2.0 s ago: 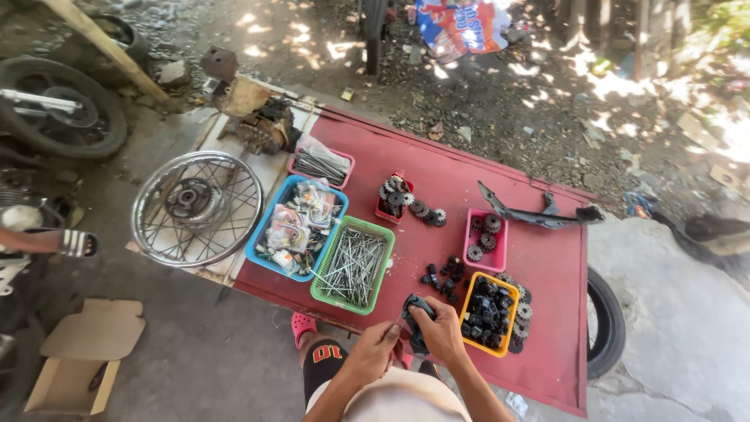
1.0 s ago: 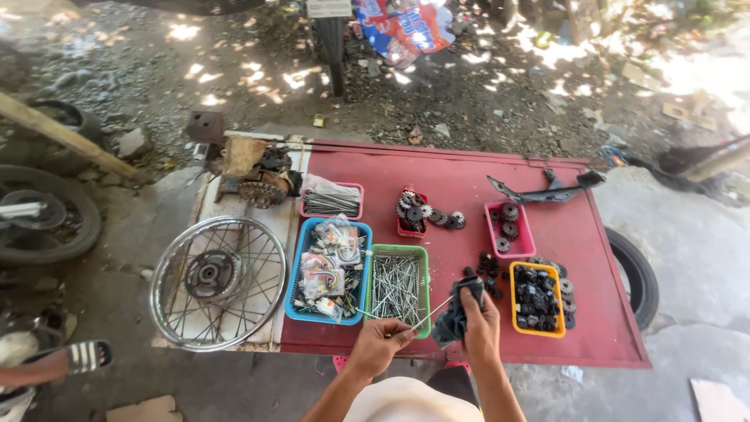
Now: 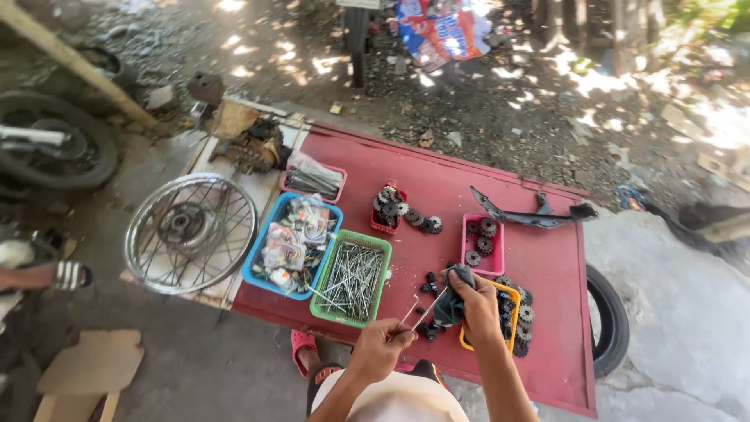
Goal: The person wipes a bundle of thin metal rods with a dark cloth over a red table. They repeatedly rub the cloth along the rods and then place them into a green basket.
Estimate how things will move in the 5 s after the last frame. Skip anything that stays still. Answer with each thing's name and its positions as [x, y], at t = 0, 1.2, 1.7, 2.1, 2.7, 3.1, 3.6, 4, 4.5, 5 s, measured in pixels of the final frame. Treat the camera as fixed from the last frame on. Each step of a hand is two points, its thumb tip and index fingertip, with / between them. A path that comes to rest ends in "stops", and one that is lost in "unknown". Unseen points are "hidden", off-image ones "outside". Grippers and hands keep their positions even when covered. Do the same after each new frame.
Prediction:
dark cloth: [454, 295] [369, 309] [407, 309] [414, 332] [413, 322] [371, 313] [378, 347] [378, 347] [332, 317] [362, 307]
bundle of thin metal rods: [417, 321] [343, 292] [368, 320] [409, 314] [393, 328] [348, 314] [331, 317] [334, 314] [318, 308] hidden
left hand: [410, 337]/[410, 344] [315, 285]/[333, 295] [357, 327]/[356, 337] [397, 340]/[391, 343] [385, 344]/[383, 348] [354, 330]/[357, 325] [347, 336]/[347, 334] [352, 325]/[352, 331] [314, 303]/[313, 312] [336, 300]/[334, 295]
right hand: [455, 274]/[446, 275] [365, 294]/[368, 303] [405, 291]/[400, 298] [406, 321]/[402, 323] [410, 308]/[405, 309] [362, 299]/[364, 309] [376, 328]/[377, 336] [373, 320]/[372, 328] [330, 319]/[329, 313] [358, 297]/[361, 302]

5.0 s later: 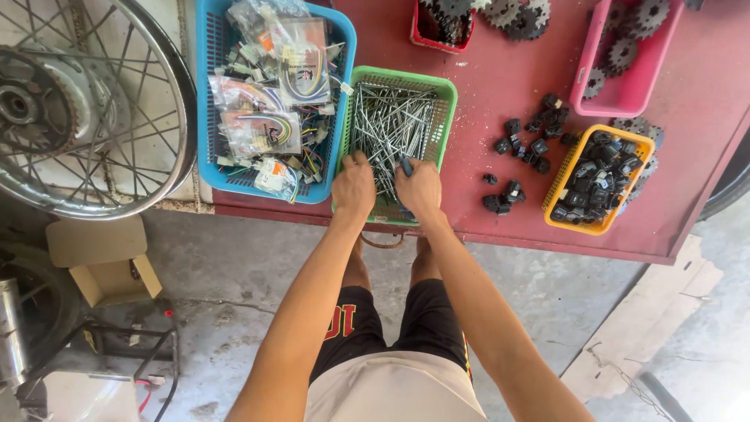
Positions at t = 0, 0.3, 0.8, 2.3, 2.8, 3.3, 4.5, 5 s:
dark cloth: [405, 182] [401, 174] [400, 180] [406, 195] [401, 197] [440, 202] [400, 212] [430, 204]
left hand: [360, 169]/[357, 159] [361, 200]/[356, 191] [369, 176]/[359, 168] [374, 167]/[374, 166] [367, 168]/[364, 164] [369, 171]/[367, 168] [371, 176]/[369, 182] [388, 189]/[387, 166]
right hand: [398, 167]/[402, 171] [397, 178]/[411, 175] [394, 183]/[407, 178] [401, 197]/[410, 180] [396, 202]/[403, 192] [437, 181]/[445, 181] [400, 181]/[402, 193] [438, 173]/[437, 179]

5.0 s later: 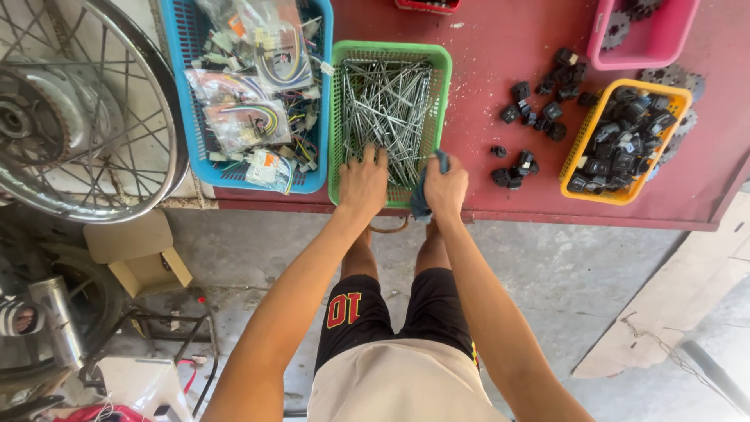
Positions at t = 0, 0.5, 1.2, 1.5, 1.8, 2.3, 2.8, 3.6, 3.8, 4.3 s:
dark cloth: [427, 188] [398, 180] [439, 194] [434, 190] [440, 190] [492, 196] [472, 203] [441, 211] [440, 200] [452, 183]
single thin metal rod: hidden hidden hidden hidden hidden [461, 164] [446, 166] [441, 175] [435, 167] hidden
left hand: [381, 176]/[378, 152] [379, 166]/[360, 165] [359, 164]/[358, 159] [371, 173]/[371, 156] [380, 184]/[382, 161] [376, 185]/[380, 156] [400, 159]/[403, 146] [378, 172]/[363, 147] [379, 173]/[370, 151] [409, 172]/[408, 154]
right hand: [432, 155]/[433, 161] [390, 152]/[400, 136] [443, 157]/[444, 158] [431, 155]/[434, 158] [430, 161]/[433, 160] [486, 170]/[486, 173] [470, 172]/[470, 174] [455, 180]/[452, 186] [449, 165]/[448, 171] [464, 153]/[459, 160]

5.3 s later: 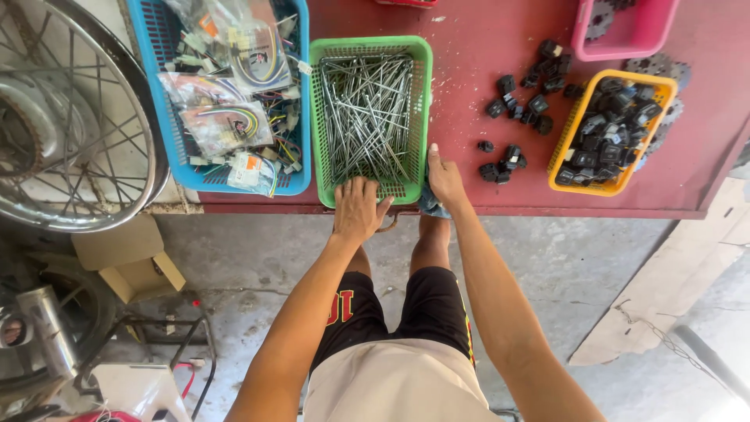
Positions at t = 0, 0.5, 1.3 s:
dark cloth: [430, 197] [469, 185] [619, 138]
left hand: [392, 199]/[374, 187] [451, 191]/[454, 177] [524, 122]/[531, 94]
right hand: [433, 148]/[423, 175] [463, 177]/[460, 176] [624, 128]/[619, 137]

